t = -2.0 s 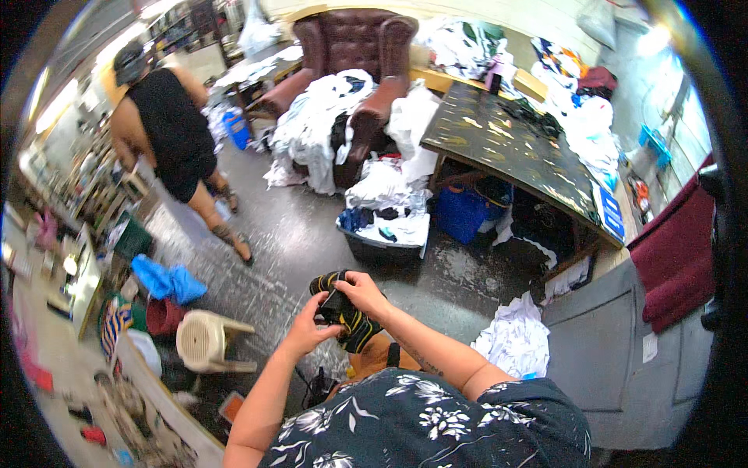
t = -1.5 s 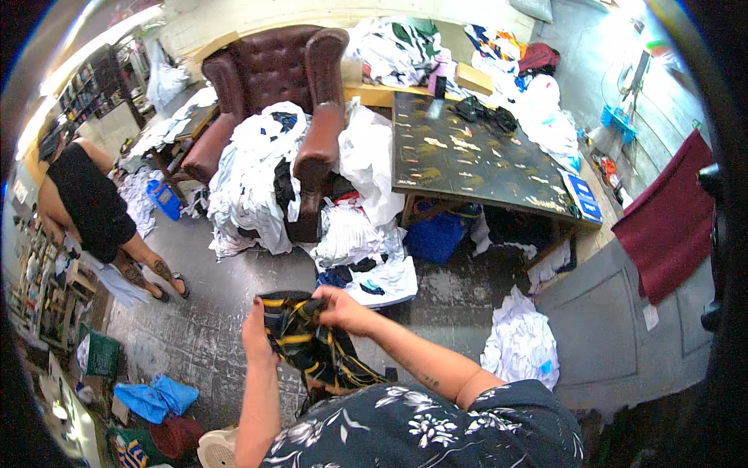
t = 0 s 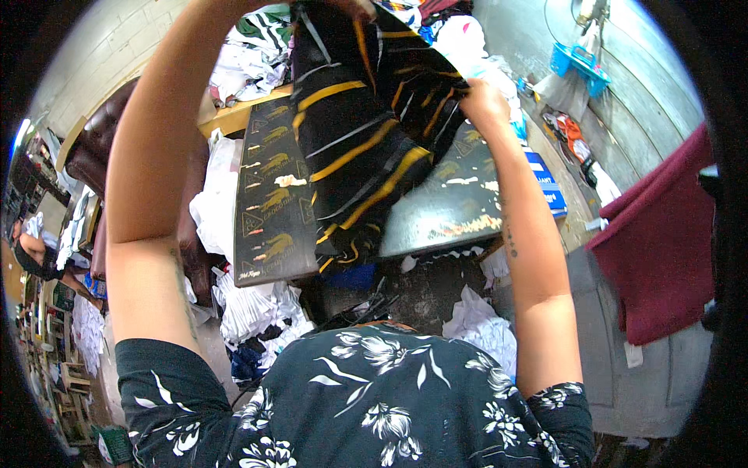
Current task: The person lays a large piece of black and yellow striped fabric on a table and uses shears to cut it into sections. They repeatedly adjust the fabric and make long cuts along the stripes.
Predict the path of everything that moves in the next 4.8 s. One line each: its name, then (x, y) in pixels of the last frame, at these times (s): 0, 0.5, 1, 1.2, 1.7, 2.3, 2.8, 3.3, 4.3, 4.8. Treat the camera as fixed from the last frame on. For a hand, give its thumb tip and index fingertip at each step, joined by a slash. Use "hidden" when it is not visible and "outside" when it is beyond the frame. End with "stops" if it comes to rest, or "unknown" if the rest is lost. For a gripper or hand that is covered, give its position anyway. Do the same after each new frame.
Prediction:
black and yellow striped fabric: (362, 129) (399, 59) outside (386, 79) (422, 84) (422, 84) (373, 154) (395, 138) (405, 166) (446, 134)
green-handled shears: hidden hidden (517, 206) (517, 206) (517, 206) (517, 206) (517, 206) (517, 206) (518, 215) (497, 217)
left hand: (369, 15)/(359, 10) (291, 54)/(284, 53) outside (306, 133)/(305, 120) (492, 167)/(452, 74) (366, 153)/(364, 99) (264, 216)/(251, 220) (280, 224)/(263, 203) (388, 156)/(378, 142) (468, 218)/(464, 198)
right hand: (461, 98)/(466, 89) outside (513, 82)/(502, 81) (508, 112)/(495, 109) (489, 140)/(487, 132) (472, 204)/(468, 203) (478, 207)/(476, 201) (472, 201)/(475, 186) (521, 228)/(522, 224) (502, 237)/(501, 238)

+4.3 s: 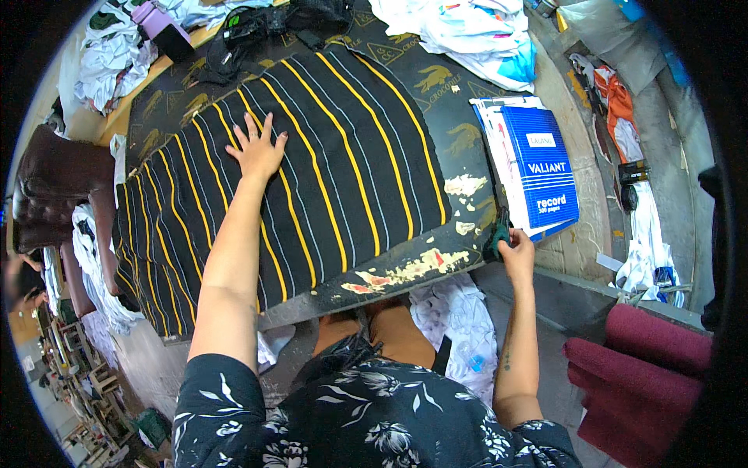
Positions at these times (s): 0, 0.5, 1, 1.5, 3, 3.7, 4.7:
black and yellow striped fabric: (286, 187) (283, 222) (277, 231) (258, 250) (242, 261) (242, 267) (233, 274)
green-handled shears: (500, 225) (456, 249) (438, 270) (432, 277) (417, 343) (422, 304) (392, 343)
left hand: (285, 137)/(268, 115) (404, 252)/(401, 217) (355, 272)/(353, 252) (357, 273)/(355, 256) stops
right hand: (501, 242)/(505, 233) (460, 279)/(460, 275) (443, 293)/(440, 292) (432, 301)/(433, 297) (403, 372)/(413, 368) (412, 326)/(418, 328) (382, 375)/(394, 375)

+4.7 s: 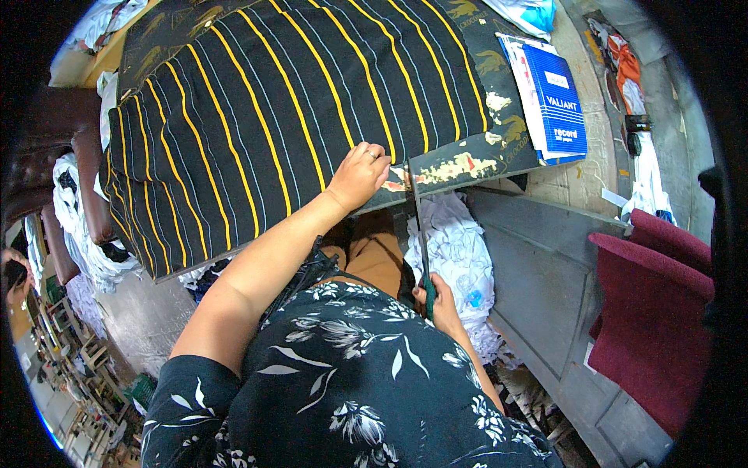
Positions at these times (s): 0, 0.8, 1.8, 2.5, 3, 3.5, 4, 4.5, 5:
black and yellow striped fabric: (292, 123) (293, 125) (283, 132) (280, 120) stops
green-handled shears: (422, 252) (408, 231) (424, 211) (418, 187) (417, 174) (419, 171) (412, 148) (416, 150) (412, 125)
left hand: (385, 169)/(388, 160) (387, 170)/(389, 161) (390, 183)/(391, 176) (389, 187)/(390, 179) (388, 195)/(388, 189) (371, 100)/(376, 83) (377, 105)/(383, 86) (373, 105)/(378, 86) (370, 122)/(377, 96)
right hand: (410, 289)/(420, 290) (395, 263)/(400, 267) (420, 246)/(425, 251) (415, 217)/(421, 225) (417, 202)/(419, 212) (419, 206)/(419, 209) (416, 167)/(417, 182) (417, 172)/(422, 181) (412, 141)/(422, 157)

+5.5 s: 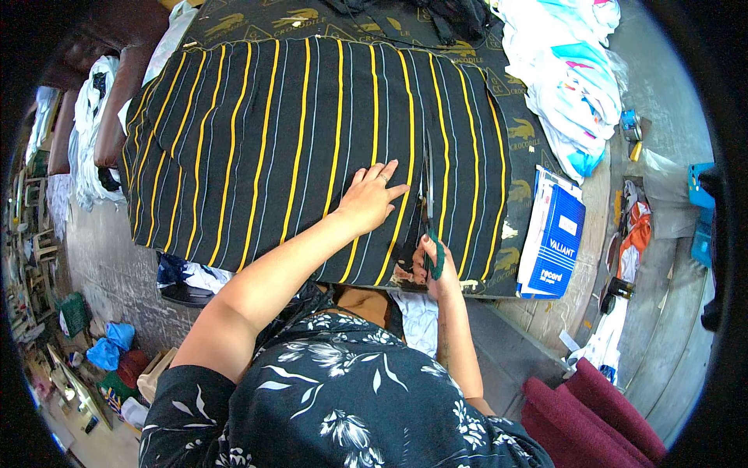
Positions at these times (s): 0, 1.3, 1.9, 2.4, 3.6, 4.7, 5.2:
black and yellow striped fabric: (318, 161) hidden (318, 152) (314, 151) (279, 156) stops
green-handled shears: (429, 216) (434, 164) (438, 139) (437, 117) (446, 101) (445, 131) (451, 125)
right hand: (423, 233)/(425, 246) (430, 172)/(431, 191) (433, 144)/(436, 164) (435, 126)/(443, 145) (450, 107)/(460, 122) (444, 147)/(453, 162) (449, 144)/(460, 154)

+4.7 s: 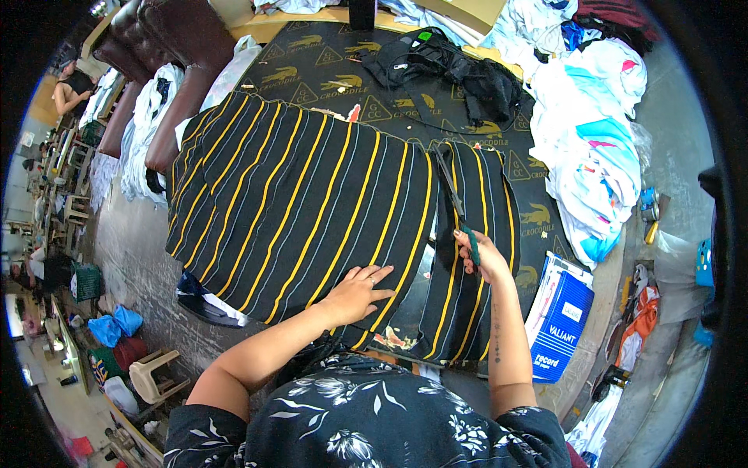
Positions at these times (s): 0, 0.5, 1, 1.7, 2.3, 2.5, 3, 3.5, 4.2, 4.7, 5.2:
black and yellow striped fabric: (306, 216) (306, 215) (304, 215) (278, 201) (296, 205) (291, 203) (304, 195) (292, 188) (296, 182) (303, 184) (311, 186)
green-handled shears: (459, 213) (466, 208) (465, 204) (483, 233) (524, 288) (476, 278) (501, 244) (516, 268) (476, 276) (469, 268) (465, 282)
narrow strip of striped fabric: (473, 263) (473, 263) (473, 263) (473, 263) (473, 263) (473, 263) (501, 256) (516, 260) stops
left hand: (374, 309)/(393, 294) (374, 309)/(394, 293) (376, 309)/(395, 294) (385, 289)/(402, 267) (368, 271)/(377, 243) (349, 267)/(354, 230) (420, 260)/(425, 220) (382, 231)/(372, 196) (320, 283)/(324, 261) (299, 291)/(308, 267) (303, 285)/(312, 264)
right hand: (455, 229)/(463, 244) (459, 226)/(471, 237) (461, 232)/(483, 236) (479, 251)/(488, 255) (514, 310)/(508, 309) (474, 297)/(466, 303) (486, 262)/(498, 273) (507, 276)/(515, 277) (458, 300)/(479, 294) (448, 289)/(461, 278) (398, 269)/(415, 256)

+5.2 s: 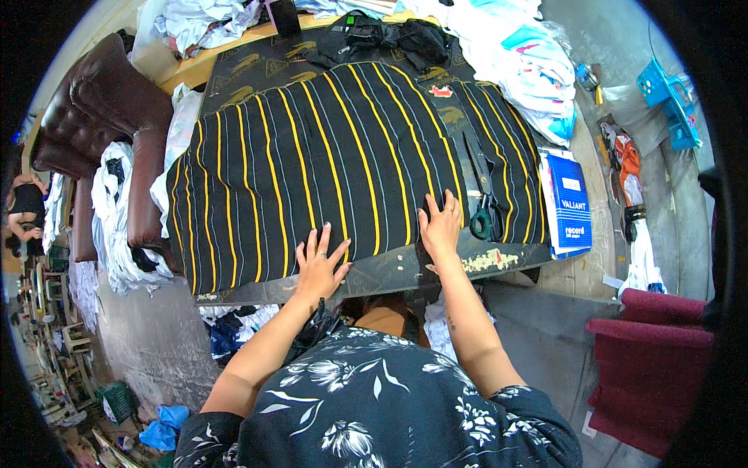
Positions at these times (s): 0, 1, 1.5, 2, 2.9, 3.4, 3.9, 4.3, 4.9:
black and yellow striped fabric: (316, 173) (309, 177) (318, 177) (315, 183) (313, 184) (311, 186) (305, 182) (285, 182) (136, 326)
green-handled shears: (482, 193) (480, 190) (444, 308) (405, 314) (397, 295) (401, 291) (406, 281) (408, 273) (414, 264)
left hand: (347, 266)/(347, 241) (310, 273)/(308, 266) (374, 249)/(379, 235) (381, 241)/(382, 234) (382, 242)/(384, 236) (382, 243)/(384, 236) (383, 244)/(384, 237) (375, 241)/(375, 226) (115, 310)/(94, 282)
right hand: (422, 210)/(430, 193) (478, 215)/(489, 209) (442, 348)/(445, 335) (392, 340)/(398, 342) (388, 316)/(394, 324) (397, 311)/(399, 322) (401, 299)/(409, 310) (409, 293)/(412, 305) (411, 270)/(416, 283)

